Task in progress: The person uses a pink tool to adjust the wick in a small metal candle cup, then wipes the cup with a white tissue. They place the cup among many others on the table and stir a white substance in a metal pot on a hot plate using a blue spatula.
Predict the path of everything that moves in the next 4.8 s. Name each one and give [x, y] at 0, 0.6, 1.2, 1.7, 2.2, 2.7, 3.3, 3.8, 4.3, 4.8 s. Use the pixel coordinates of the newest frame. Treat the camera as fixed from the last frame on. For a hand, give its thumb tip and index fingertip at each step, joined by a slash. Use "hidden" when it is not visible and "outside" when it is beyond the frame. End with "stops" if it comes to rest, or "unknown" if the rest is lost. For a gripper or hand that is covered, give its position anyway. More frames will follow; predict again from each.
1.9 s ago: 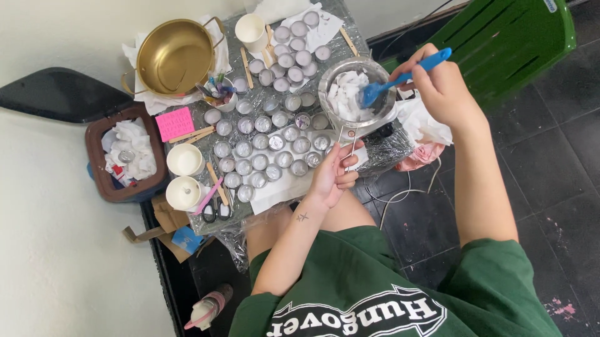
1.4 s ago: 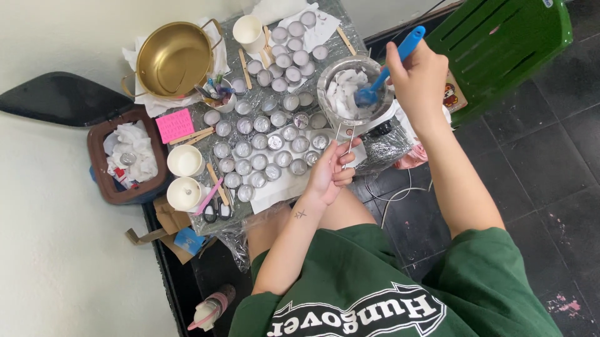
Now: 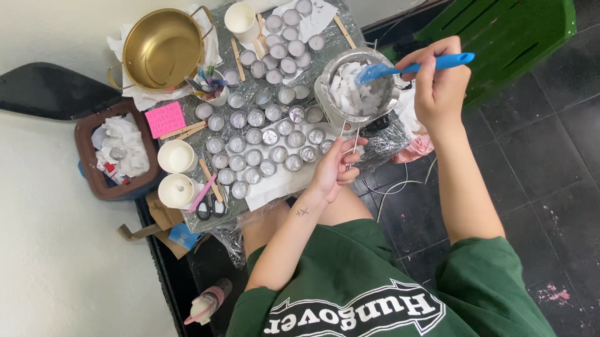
blue spatula: [412, 67] [404, 62] [435, 63] [405, 89] [412, 89] [401, 80] [354, 59] [357, 55] [383, 69] [380, 58]
right hand: [430, 52]/[424, 59] [415, 39]/[412, 50] [457, 37]/[447, 50] [434, 75]/[428, 81] [437, 70]/[432, 81] [427, 70]/[422, 69] [356, 37]/[361, 42] [361, 31]/[361, 38] [393, 50]/[391, 59] [389, 37]/[388, 48]

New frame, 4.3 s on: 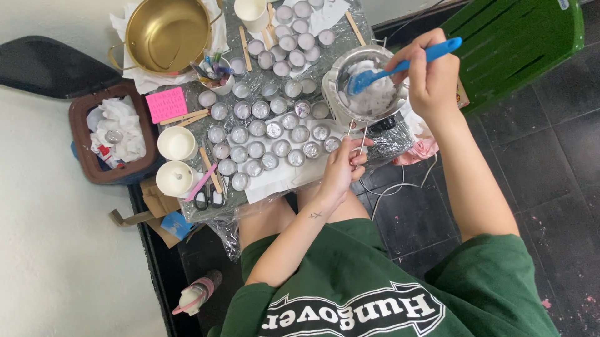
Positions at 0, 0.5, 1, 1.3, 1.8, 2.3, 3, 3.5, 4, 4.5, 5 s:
blue spatula: [403, 66] [402, 55] [392, 59] [390, 59] [379, 61] [379, 63] [394, 46] [352, 63] [382, 53] [350, 60] [372, 39]
right hand: [416, 47]/[412, 56] [414, 33]/[411, 45] [404, 36]/[400, 47] [399, 34]/[397, 48] [383, 37]/[385, 43] [380, 44]/[383, 46] [406, 21]/[404, 28] [347, 50]/[353, 47] [386, 31]/[384, 40] [338, 56]/[357, 46] [370, 16]/[377, 21]

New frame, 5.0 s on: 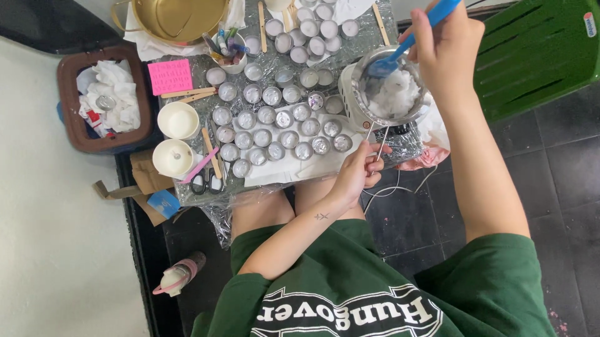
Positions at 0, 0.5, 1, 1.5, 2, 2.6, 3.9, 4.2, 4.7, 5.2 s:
blue spatula: [411, 41] [452, 66] [429, 78] [412, 82] [453, 59] [393, 68] [449, 105] [441, 107] [454, 101] [485, 90]
right hand: [413, 16]/[419, 24] [469, 38]/[467, 51] [454, 47]/[450, 53] [419, 63]/[421, 67] [491, 30]/[480, 30] [391, 43]/[399, 49] [454, 97]/[454, 103] [444, 98]/[448, 99] [468, 89]/[468, 90] [511, 78]/[502, 83]

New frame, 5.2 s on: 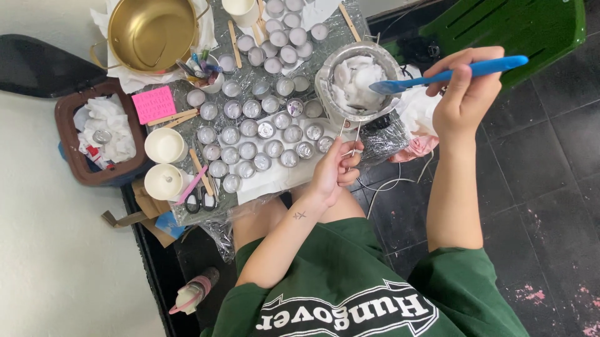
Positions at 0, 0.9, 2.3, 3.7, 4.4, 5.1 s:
blue spatula: [442, 77] [424, 62] [414, 42] [411, 59] [418, 44] [418, 44]
right hand: [464, 62]/[459, 67] [440, 43]/[436, 47] [427, 19]/[425, 26] [417, 47]/[421, 50] [378, 127]/[394, 115] [431, 63]/[443, 37]

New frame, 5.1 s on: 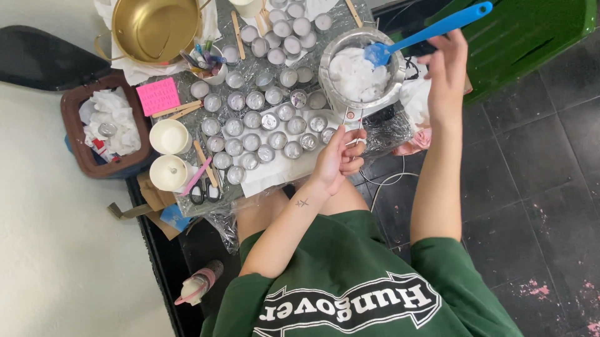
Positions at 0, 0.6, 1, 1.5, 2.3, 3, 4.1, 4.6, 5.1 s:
blue spatula: [426, 34] [412, 41] [372, 42] [382, 61] [353, 63] [373, 43] [406, 76] [403, 70] [436, 57]
right hand: [437, 53]/[450, 26] [416, 24]/[415, 30] [380, 37]/[374, 41] [400, 49]/[386, 66] [349, 53]/[352, 69] [376, 21]/[370, 36] [415, 56]/[407, 69] [409, 53]/[404, 64] [462, 32]/[444, 47]

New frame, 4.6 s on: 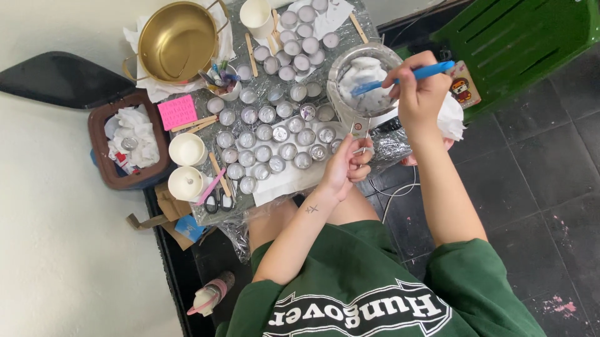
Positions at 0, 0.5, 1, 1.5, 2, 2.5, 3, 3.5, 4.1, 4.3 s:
blue spatula: [401, 80] [432, 67] [404, 81] [400, 74] [400, 67] [416, 89] [402, 80] [412, 70] [389, 69] [378, 72]
right hand: [405, 63]/[402, 73] [453, 43]/[438, 57] [408, 63]/[405, 73] [406, 49]/[399, 65] [398, 40]/[395, 51] [438, 72]/[423, 78] [418, 56]/[408, 70] [427, 47]/[417, 58] [402, 48]/[395, 57] [382, 55]/[380, 64]

